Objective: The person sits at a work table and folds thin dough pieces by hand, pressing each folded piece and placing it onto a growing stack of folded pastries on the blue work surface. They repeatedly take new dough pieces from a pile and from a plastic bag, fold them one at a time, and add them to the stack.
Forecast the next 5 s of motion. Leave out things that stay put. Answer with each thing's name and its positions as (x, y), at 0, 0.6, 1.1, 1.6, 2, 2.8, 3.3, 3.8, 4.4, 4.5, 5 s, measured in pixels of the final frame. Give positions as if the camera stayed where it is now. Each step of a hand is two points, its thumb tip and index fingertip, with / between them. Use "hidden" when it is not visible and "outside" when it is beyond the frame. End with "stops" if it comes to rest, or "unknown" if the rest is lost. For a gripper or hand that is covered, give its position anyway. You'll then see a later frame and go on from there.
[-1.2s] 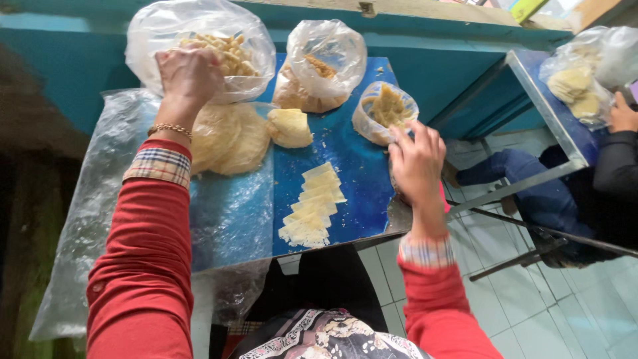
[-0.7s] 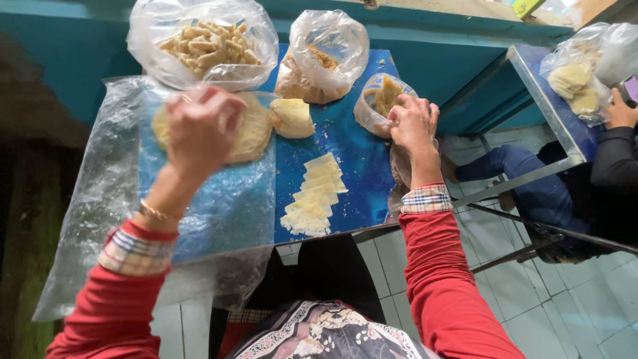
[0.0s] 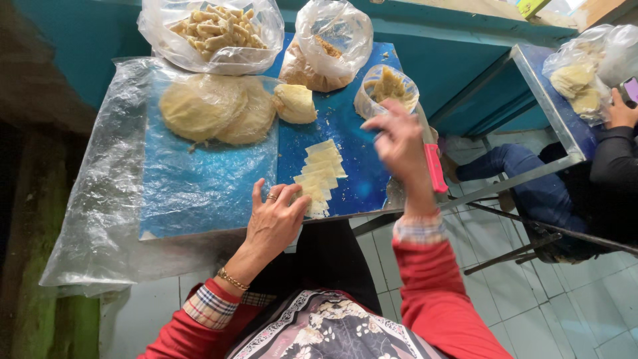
small wooden spoon: hidden hidden hidden hidden hidden (332, 43) (332, 122) (319, 200) (319, 194) (320, 185) (333, 43)
left hand: (303, 207)/(305, 201) (303, 207)/(306, 200) (300, 208)/(304, 197) (296, 209)/(304, 195) (294, 210)/(303, 194) (297, 206)/(303, 192) (285, 198)/(291, 189) (298, 214)/(307, 199) (294, 211)/(301, 201) (288, 206)/(293, 198) (280, 199)/(284, 188)
right hand: (383, 138)/(372, 128) (363, 158)/(351, 150) (380, 129)/(373, 123) (313, 33)/(318, 46) (328, 57)/(328, 56) (335, 41)/(333, 46) (348, 124)/(343, 124) (330, 198)/(327, 194) (332, 193)/(329, 186) (335, 184)/(334, 179) (346, 38)/(340, 35)

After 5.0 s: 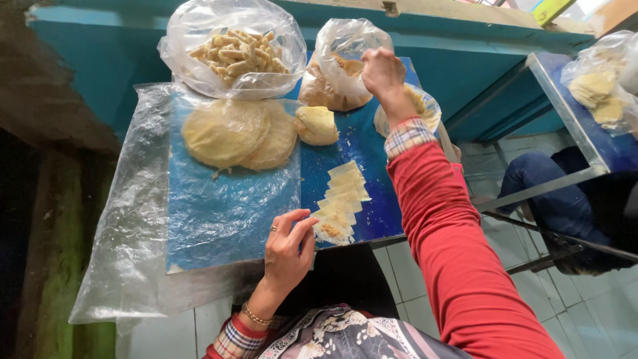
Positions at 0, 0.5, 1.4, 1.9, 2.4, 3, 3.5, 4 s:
small wooden spoon: (355, 63) (375, 83) stops
left hand: (309, 230)/(314, 219) (313, 231)/(309, 227) (314, 231)/(307, 220) (325, 231)/(322, 231) (326, 239)/(326, 226) (331, 223)/(328, 222) (333, 231)/(328, 231) (329, 219)/(326, 218)
right hand: (367, 57)/(361, 54) (360, 244)/(365, 235) (351, 245)/(353, 232) (343, 247)/(346, 235) (336, 249)/(339, 234) (342, 232)/(343, 226) (337, 226)/(340, 222) (337, 229)/(340, 225)

